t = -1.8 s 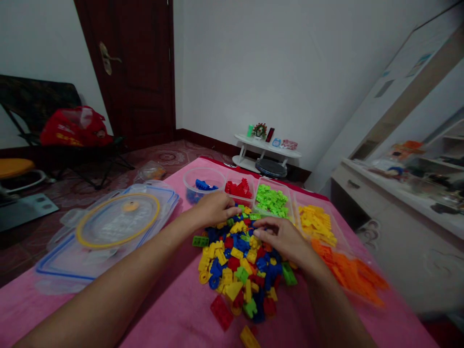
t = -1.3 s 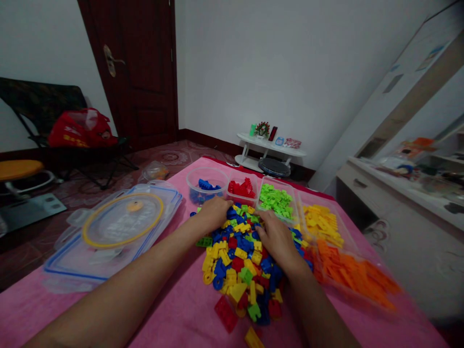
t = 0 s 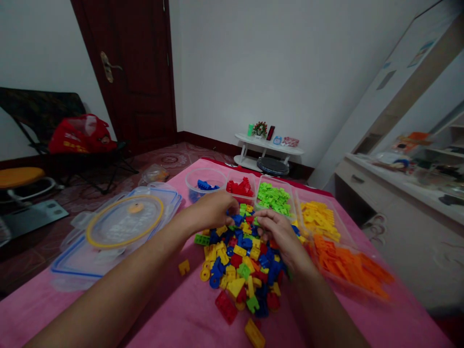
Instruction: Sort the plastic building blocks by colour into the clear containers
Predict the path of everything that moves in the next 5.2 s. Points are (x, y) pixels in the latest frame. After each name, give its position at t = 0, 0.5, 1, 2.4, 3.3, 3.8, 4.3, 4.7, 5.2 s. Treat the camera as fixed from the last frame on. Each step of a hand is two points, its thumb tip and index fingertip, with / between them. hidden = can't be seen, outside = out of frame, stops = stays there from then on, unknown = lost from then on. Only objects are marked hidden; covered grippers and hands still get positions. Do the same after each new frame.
left hand: (233, 222)/(237, 215) (223, 228)/(233, 211) (228, 229)/(225, 220) unknown
right hand: (257, 220)/(254, 218) (244, 251)/(240, 239) (249, 234)/(245, 224) (264, 211)/(261, 205) (253, 222)/(246, 222) (246, 227)/(239, 227) (245, 228)/(238, 228) stops

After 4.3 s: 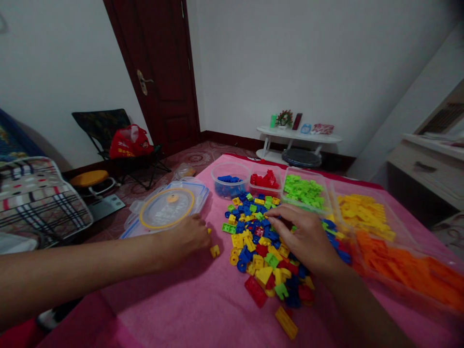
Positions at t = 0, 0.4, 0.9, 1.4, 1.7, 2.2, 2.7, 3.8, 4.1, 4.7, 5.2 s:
small square yellow block: (215, 251) (223, 253) hidden hidden hidden (299, 201) (302, 202) hidden hidden hidden hidden
narrow yellow block: (209, 231) hidden hidden hidden hidden hidden (305, 219) hidden hidden hidden hidden
clear container of orange blocks: (407, 271) (407, 271) (407, 271) (407, 271) (407, 271) (407, 271) (407, 271) (407, 271) (407, 272) (407, 269) (416, 262)
left hand: (199, 242)/(207, 244) (225, 248)/(220, 241) (223, 253)/(228, 249) (224, 263)/(233, 256) (252, 229)/(248, 227) (307, 191)/(304, 195) (302, 207)/(306, 199) (285, 206)/(294, 206) (286, 208)/(295, 209) (286, 207)/(295, 209) (277, 203)/(286, 204)
right hand: (272, 218)/(264, 217) (273, 218)/(264, 219) (275, 219)/(265, 221) (275, 220)/(265, 221) (276, 214)/(269, 212) (304, 197)/(299, 199) (308, 201)/(299, 206) unknown

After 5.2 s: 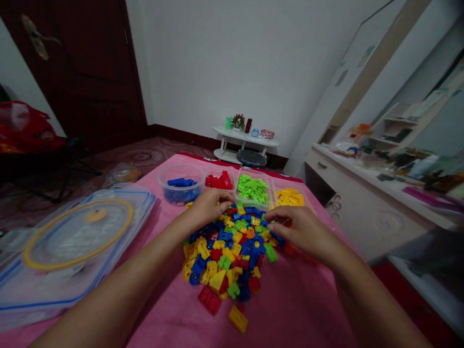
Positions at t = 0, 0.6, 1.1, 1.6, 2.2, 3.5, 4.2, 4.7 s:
few yellow blocks: hidden hidden hidden (239, 207) (244, 215) hidden hidden hidden
left hand: (229, 205)/(237, 205) (228, 225)/(233, 218) (233, 206)/(229, 214) (238, 194)/(230, 213) (250, 204)/(256, 200) (238, 230)/(245, 224) (239, 212)/(244, 202) (224, 234)/(235, 230)
right hand: (272, 225)/(264, 220) (243, 234)/(242, 228) (238, 250)/(237, 245) (238, 211)/(233, 200) (249, 197)/(242, 202) (268, 230)/(265, 230) (266, 241)/(262, 236) (263, 229)/(260, 231)

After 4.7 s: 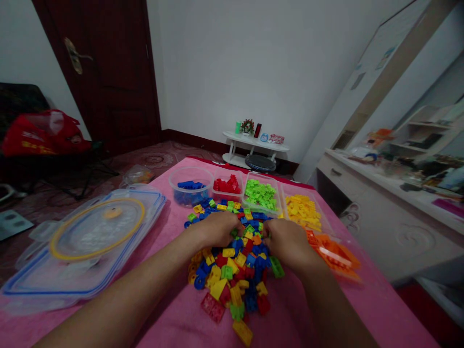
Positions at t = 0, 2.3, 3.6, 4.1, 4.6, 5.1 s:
left hand: (230, 239)/(242, 236) (245, 192)/(252, 194) (225, 223)/(235, 225) (217, 237)/(226, 230) (234, 229)/(240, 224) (252, 226)/(258, 223)
right hand: (270, 236)/(268, 238) (283, 170)/(271, 178) (243, 227)/(239, 223) (231, 245)/(230, 236) (239, 225)/(236, 216) (246, 214)/(243, 201)

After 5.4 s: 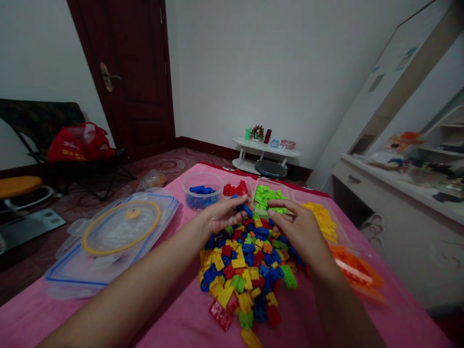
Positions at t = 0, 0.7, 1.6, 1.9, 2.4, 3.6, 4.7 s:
few green blocks: hidden hidden (243, 207) (255, 217) (264, 209) hidden hidden
left hand: (249, 198)/(250, 200) (243, 216)/(248, 207) (244, 196)/(247, 207) (260, 217)/(261, 207) (234, 198)/(237, 196) (245, 223)/(248, 222) (248, 242)/(251, 234)
right hand: (269, 211)/(266, 205) (269, 213)/(264, 212) (273, 230)/(273, 230) (268, 206)/(260, 211) (269, 196)/(271, 200) (261, 225)/(255, 219) unknown

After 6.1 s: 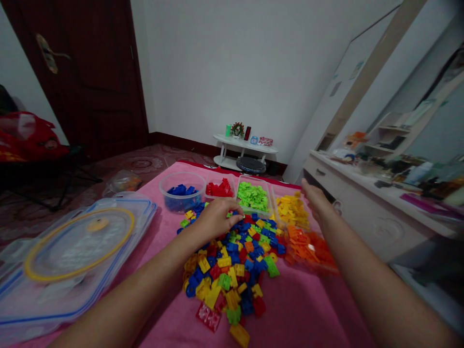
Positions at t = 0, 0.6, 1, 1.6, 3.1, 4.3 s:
small orange block: hidden hidden hidden hidden (233, 222) (259, 211)
left hand: (242, 217)/(243, 218) (261, 295)/(272, 258) (228, 252)/(236, 243) (223, 222)/(219, 223) (239, 202)/(244, 212) (238, 206)/(245, 211)
right hand: (301, 177)/(294, 184) (278, 262)/(262, 241) (267, 260)/(258, 247) (244, 225)/(242, 223) (241, 214)/(239, 199) (260, 215)/(257, 208)

